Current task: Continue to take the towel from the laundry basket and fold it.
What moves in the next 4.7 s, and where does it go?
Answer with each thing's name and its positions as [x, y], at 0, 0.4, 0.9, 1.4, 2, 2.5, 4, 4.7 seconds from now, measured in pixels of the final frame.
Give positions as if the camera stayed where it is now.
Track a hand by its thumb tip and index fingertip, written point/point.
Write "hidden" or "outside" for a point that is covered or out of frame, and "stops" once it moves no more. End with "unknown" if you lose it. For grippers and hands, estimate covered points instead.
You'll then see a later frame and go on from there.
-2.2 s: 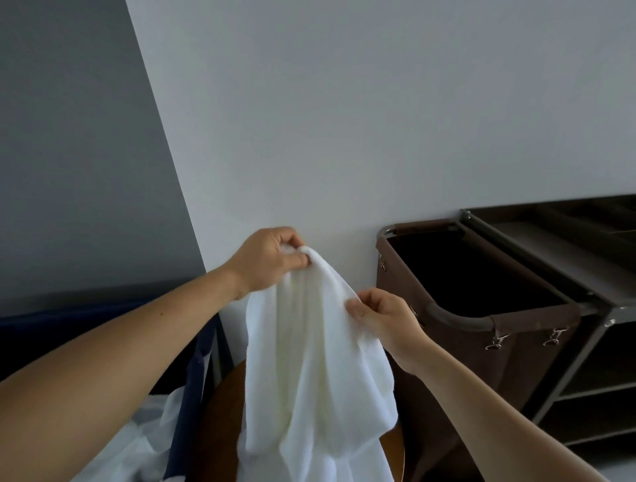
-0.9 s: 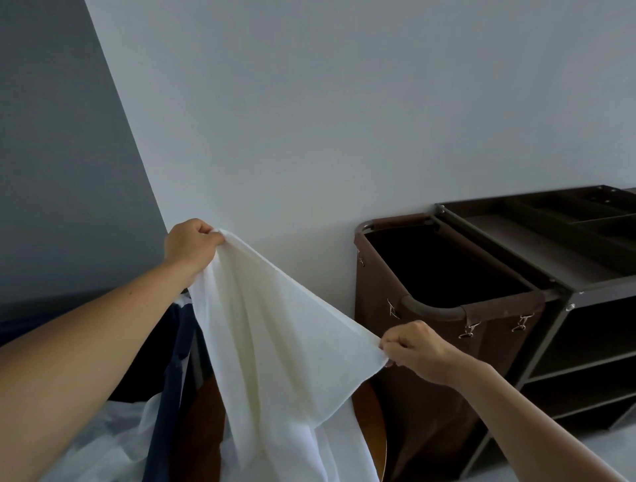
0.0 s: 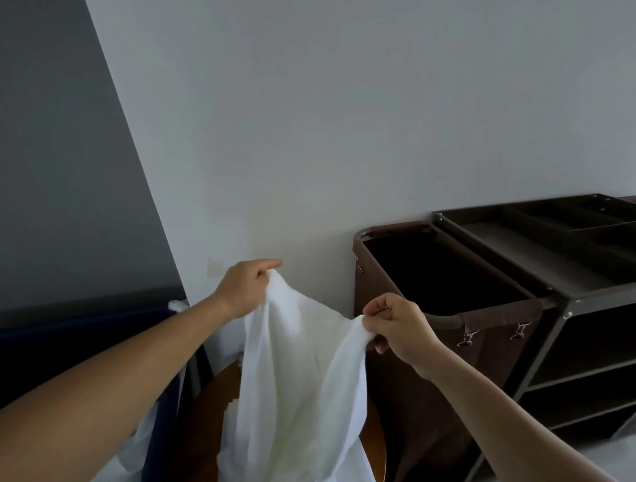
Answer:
white towel: [301, 388] [301, 388] [299, 398] [293, 369] [260, 317] [259, 266] [278, 303] [288, 244]
left hand: [263, 270]/[278, 256] [311, 286]/[306, 293] [310, 325]/[312, 305] [265, 263]/[267, 254] [168, 200]/[174, 194] [95, 139]/[102, 141] [155, 181]/[158, 186] [142, 135]/[141, 131]
right hand: [367, 320]/[366, 317] [323, 295]/[323, 290] [324, 300]/[313, 284] [355, 347]/[353, 338] [359, 276]/[375, 293] [325, 109]/[354, 120] [353, 185]/[355, 184] [367, 158]/[372, 154]

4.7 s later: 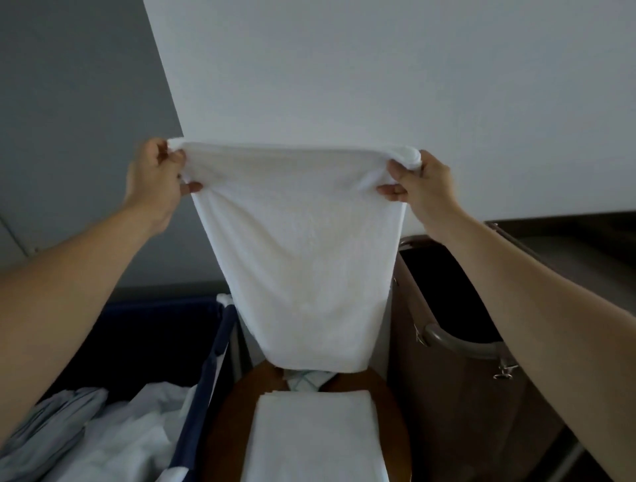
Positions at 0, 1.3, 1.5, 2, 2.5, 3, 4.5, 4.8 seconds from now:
white towel: [303, 253] [299, 469] [307, 470] [312, 470] [311, 465] [312, 480] stops
left hand: [179, 153]/[178, 149] [230, 394]/[232, 392] [249, 400]/[250, 402] [264, 409]/[263, 415] [262, 404]/[263, 408] [262, 452]/[247, 451] outside outside
right hand: [387, 169]/[392, 165] [369, 408]/[370, 411] [364, 405]/[365, 408] [368, 423]/[374, 430] [373, 420]/[374, 430] [372, 439]/[383, 451] outside outside

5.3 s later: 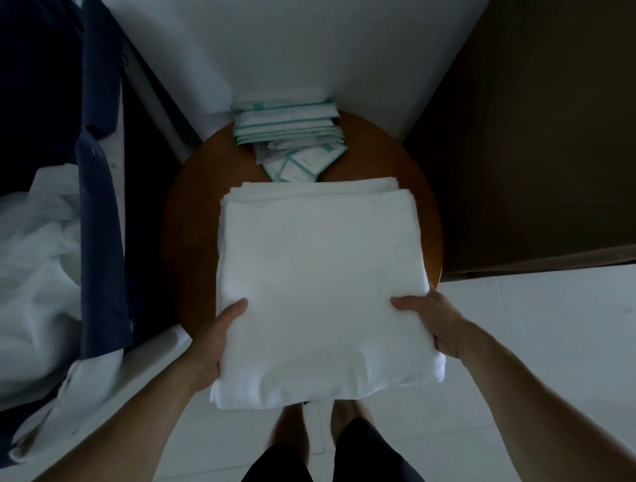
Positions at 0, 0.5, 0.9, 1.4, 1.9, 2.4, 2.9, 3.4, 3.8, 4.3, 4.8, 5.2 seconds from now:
white towel: [324, 296] [322, 255] [326, 269] [329, 285] [335, 287] [335, 288] [338, 288] [339, 287] [328, 275] [321, 265] [317, 247] [317, 247]
stack of folded white towels: [316, 189] [325, 286] [327, 287] [329, 295] [334, 295] [333, 296] [335, 296] [337, 295] [326, 283] [320, 273] [315, 258] [315, 258]
left hand: [257, 308]/[254, 309] [236, 281]/[230, 258] [256, 302]/[246, 299] [265, 332]/[245, 324] [261, 324]/[254, 316] [257, 332]/[258, 323] [259, 337]/[254, 326] [265, 319]/[263, 319] [262, 313]/[252, 308] [250, 294]/[221, 288] [310, 300]/[295, 261] [288, 293]/[276, 248]
right hand: [387, 303]/[391, 280] [403, 271]/[405, 239] [395, 303]/[401, 284] [401, 315]/[410, 304] [410, 325]/[397, 317] [414, 335]/[412, 335] [413, 334]/[419, 332] [412, 318]/[416, 289] [407, 304]/[412, 282] [396, 294]/[404, 276] [337, 306]/[340, 265] [332, 296]/[340, 251]

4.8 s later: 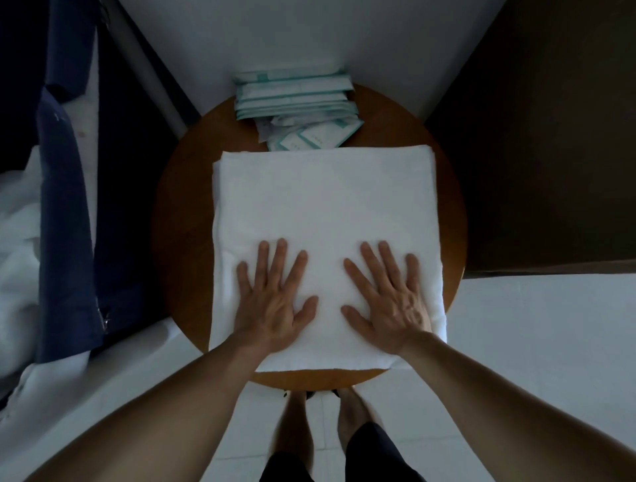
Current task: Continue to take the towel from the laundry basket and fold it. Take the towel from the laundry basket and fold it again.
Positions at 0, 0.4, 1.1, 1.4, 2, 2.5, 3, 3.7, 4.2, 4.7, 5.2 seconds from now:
white towel: [20, 288] [20, 288] [20, 288] [20, 288] outside hidden hidden hidden hidden hidden hidden
left hand: [314, 297]/[299, 253] [288, 289]/[277, 236] outside outside outside unknown
right hand: [345, 305]/[350, 259] [339, 294]/[350, 243] outside outside outside unknown

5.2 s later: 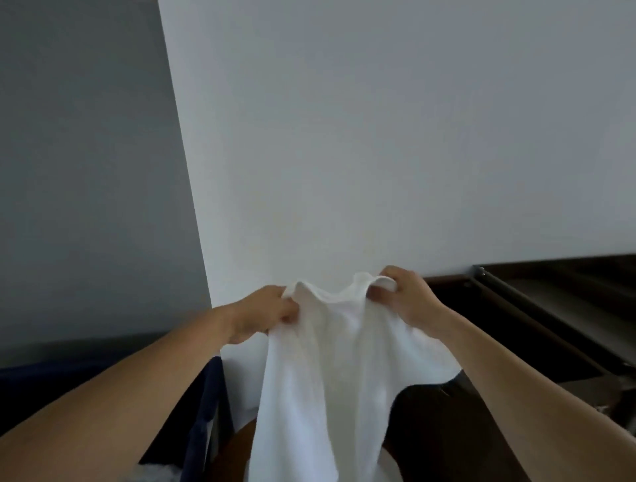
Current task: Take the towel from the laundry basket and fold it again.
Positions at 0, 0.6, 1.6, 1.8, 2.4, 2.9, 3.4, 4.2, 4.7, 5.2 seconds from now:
white towel: [333, 373] [335, 363] [361, 391] [364, 399] [364, 388] [367, 401] [339, 369] [338, 298] [361, 348] [345, 372]
left hand: [296, 316]/[302, 316] [314, 260]/[318, 258] [347, 309]/[368, 321] [349, 317]/[367, 331] [332, 285]/[348, 294] [351, 298]/[352, 312] [335, 260]/[330, 278] [316, 99]/[311, 122] [318, 150]/[320, 165] [279, 192]/[281, 204]
right hand: [363, 291]/[379, 295] [368, 323]/[376, 317] [353, 282]/[357, 299] [357, 291]/[360, 308] [358, 282]/[361, 295] [344, 289]/[360, 305] [351, 276]/[357, 294] [357, 206]/[370, 234] [384, 300]/[419, 321] [416, 371]/[414, 378]

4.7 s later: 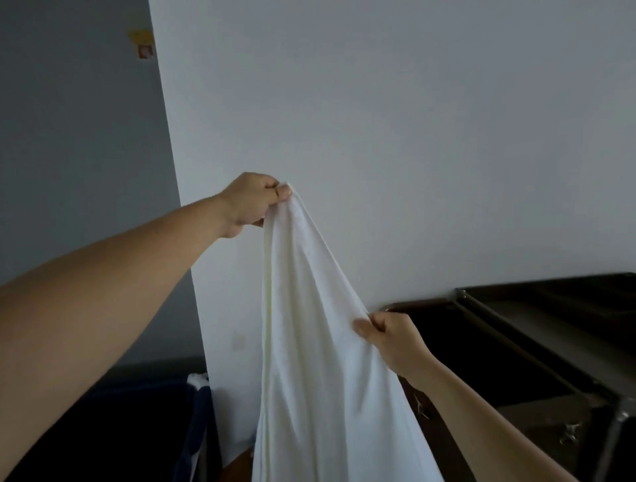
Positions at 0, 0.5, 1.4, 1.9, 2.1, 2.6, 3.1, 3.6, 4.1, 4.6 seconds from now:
white towel: [328, 368] [317, 393] [321, 407] [308, 404] [299, 404] [304, 402] [299, 404] [311, 404] [313, 440] [315, 443]
left hand: [289, 190]/[291, 203] [257, 226]/[260, 236] [298, 310]/[315, 309] [283, 286]/[277, 296] [272, 275]/[265, 292] [278, 263]/[271, 281] [265, 270]/[259, 286] [255, 286]/[252, 298] [267, 310]/[263, 291] [323, 330]/[322, 347]
right hand: [354, 323]/[383, 342] [389, 392]/[386, 399] [302, 310]/[303, 314] [335, 342]/[337, 337] [350, 381]/[349, 365] [363, 392]/[356, 371] [381, 396]/[390, 417] [403, 403]/[402, 400] [397, 389]/[398, 393] [331, 345]/[329, 350]

